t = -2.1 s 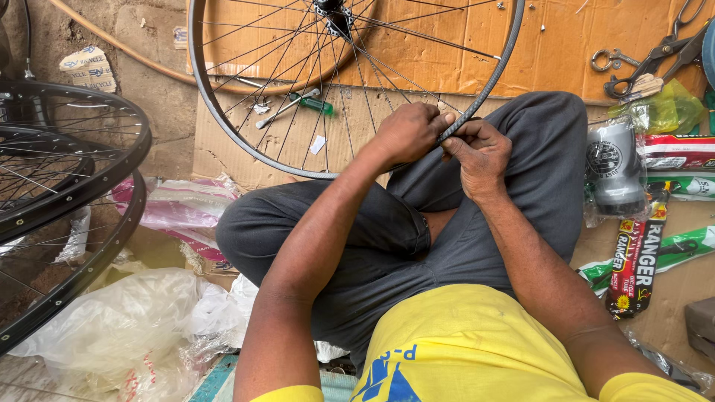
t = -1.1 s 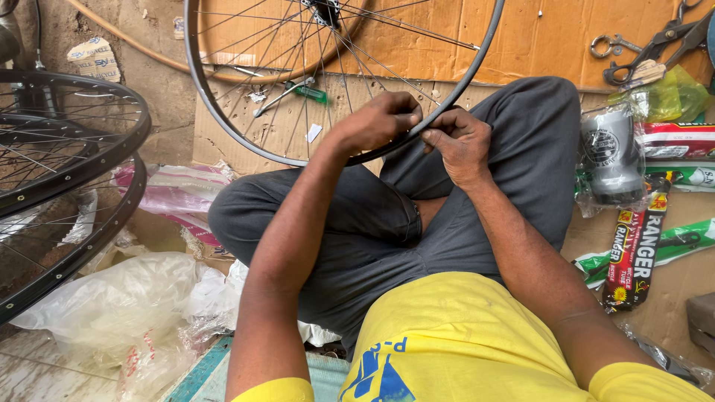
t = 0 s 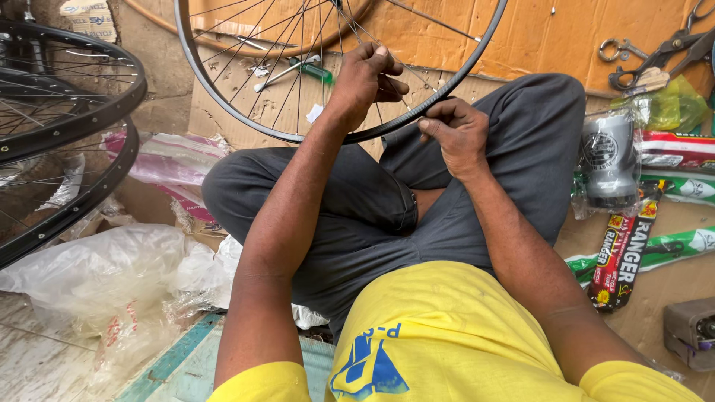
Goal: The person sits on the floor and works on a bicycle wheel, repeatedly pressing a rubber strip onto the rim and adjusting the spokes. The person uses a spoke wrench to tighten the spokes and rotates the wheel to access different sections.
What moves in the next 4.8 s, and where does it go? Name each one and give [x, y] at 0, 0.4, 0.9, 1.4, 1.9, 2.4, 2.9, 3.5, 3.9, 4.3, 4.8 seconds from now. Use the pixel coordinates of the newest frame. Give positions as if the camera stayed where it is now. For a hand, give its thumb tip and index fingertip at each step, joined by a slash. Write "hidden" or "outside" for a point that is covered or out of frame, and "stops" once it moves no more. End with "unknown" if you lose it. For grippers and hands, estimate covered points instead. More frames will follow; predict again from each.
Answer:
black spoked bicycle wheel, partly laced: [340, 4] [336, 1] outside outside outside outside outside outside outside stops
left hand: [382, 48]/[392, 62] [383, 57]/[386, 67] [385, 137]/[385, 132] [344, 98]/[343, 99] outside [342, 5]/[344, 11] outside [346, 5]/[343, 9] [352, 9]/[336, 5] [375, 17]/[366, 27] [371, 22]/[360, 15]
right hand: [423, 120]/[427, 115] [417, 125]/[420, 120] [401, 158]/[406, 160] outside outside outside outside [371, 43]/[378, 20] outside outside [377, 28]/[382, 18]

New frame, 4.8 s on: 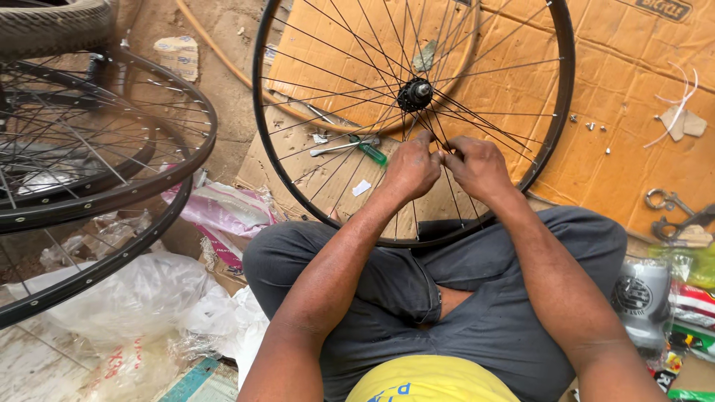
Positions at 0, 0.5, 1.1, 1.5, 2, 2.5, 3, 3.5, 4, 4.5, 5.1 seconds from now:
left hand: [440, 151]/[429, 139] [439, 157]/[421, 154] [368, 76]/[370, 75] [286, 12]/outside [279, 4]/outside [277, 66]/[268, 44] [280, 73]/[270, 46] [278, 114]/[262, 96] [284, 125]/[270, 104] [288, 159]/[286, 151] [452, 191]/[433, 163]
right hand: [443, 156]/[449, 147] [434, 164]/[438, 174] [422, 164]/[431, 167] [424, 166]/[434, 168] [424, 167]/[432, 168] [423, 163]/[430, 163] [424, 166]/[431, 166] [425, 162]/[431, 161] [426, 164]/[434, 162] [429, 161]/[435, 158] [432, 157]/[449, 161]

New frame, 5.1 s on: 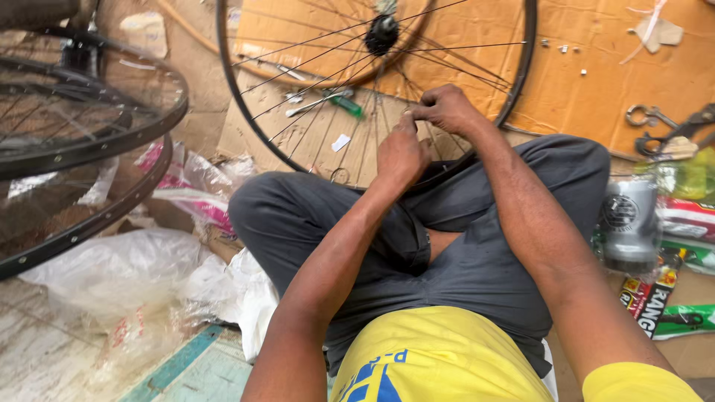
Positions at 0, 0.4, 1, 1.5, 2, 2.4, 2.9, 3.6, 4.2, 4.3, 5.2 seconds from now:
black spoked bicycle wheel, partly laced: [380, 38] [380, 38] [389, 32] [395, 19] [398, 12] [396, 16] stops
left hand: [429, 136]/[408, 110] [423, 158]/[411, 150] [447, 150]/[435, 152] [458, 134]/[443, 132] [462, 117]/[455, 119] [463, 119]/[451, 122] [460, 120]/[451, 124] [460, 118]/[451, 124] [462, 117]/[453, 123] [463, 117]/[453, 123] [464, 119]/[451, 116]
right hand: [406, 105]/[426, 108] [446, 126]/[454, 118] [470, 112]/[475, 110] [643, 48]/[647, 38] [552, 61]/[563, 31] [572, 79]/[557, 55] [576, 82]/[576, 78] [579, 89]/[583, 80] [597, 58]/[600, 55] [593, 52]/[599, 47] [603, 82]/[599, 78]

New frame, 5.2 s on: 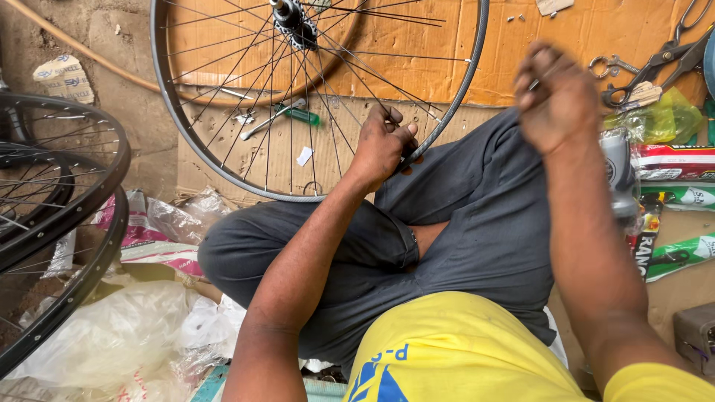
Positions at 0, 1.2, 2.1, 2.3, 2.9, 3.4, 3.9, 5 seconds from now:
left hand: [413, 124]/[399, 122] [416, 126]/[401, 127] [416, 127]/[403, 131] [417, 139]/[393, 129] [416, 144]/[406, 144] [423, 148]/[416, 144] [417, 143]/[405, 148] [409, 145]/[394, 151]
right hand: [545, 55]/[540, 52] [423, 156]/[429, 153] [418, 157]/[423, 153] [415, 158]/[421, 150] [414, 160]/[416, 156] [423, 157]/[425, 157] [419, 159]/[420, 158] [415, 167]/[417, 163]

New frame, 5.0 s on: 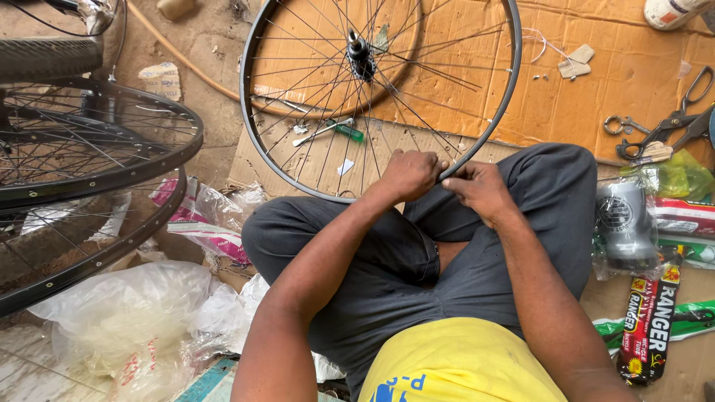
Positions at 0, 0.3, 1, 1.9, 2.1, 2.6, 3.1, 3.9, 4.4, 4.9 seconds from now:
left hand: [442, 163]/[427, 169] [429, 163]/[423, 156] [415, 183]/[412, 185] [452, 147]/[451, 158] [454, 148]/[450, 160] [458, 152]/[455, 159] [456, 156]/[443, 165] [457, 157]/[446, 164] [452, 161]/[446, 169] [451, 169]/[441, 174]
right hand: [446, 181]/[448, 179] [501, 153]/[492, 145] [512, 143]/[509, 133] [467, 176]/[464, 170] [466, 172]/[466, 166] [457, 169]/[460, 169] [453, 174]/[457, 169] [459, 172]/[460, 169] [516, 143]/[512, 133] [519, 122]/[523, 120]

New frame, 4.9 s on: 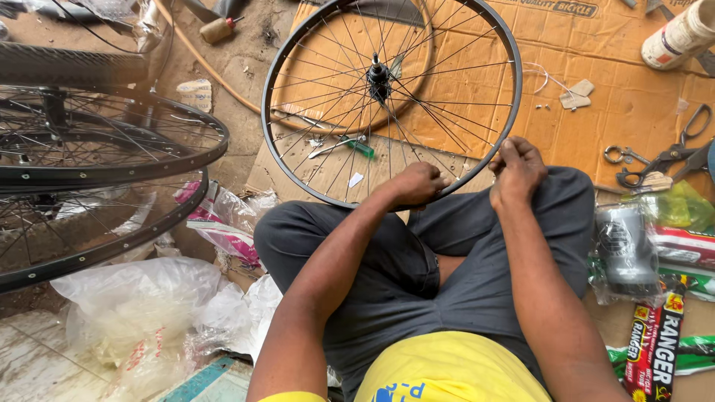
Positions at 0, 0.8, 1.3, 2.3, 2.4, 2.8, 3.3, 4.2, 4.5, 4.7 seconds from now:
black spoked bicycle wheel, partly laced: [389, 89] [389, 88] [383, 85] [387, 82] [389, 83] [386, 89] [371, 84] [362, 86] [366, 83] [370, 84]
left hand: [444, 183]/[435, 188] [401, 171]/[385, 166] [396, 104]/[386, 107] [399, 107]/[403, 115] [389, 107]/[396, 114] [413, 161]/[409, 169] [423, 168]/[415, 162] [420, 158]/[414, 160] [424, 163]/[410, 162] [422, 172]/[409, 158]
right hand: [506, 145]/[510, 142] [506, 134]/[509, 133] [487, 135]/[494, 137] [496, 140]/[501, 141] [498, 141]/[503, 142] [495, 142]/[499, 138] [446, 178]/[448, 173] [422, 182]/[425, 180] stops

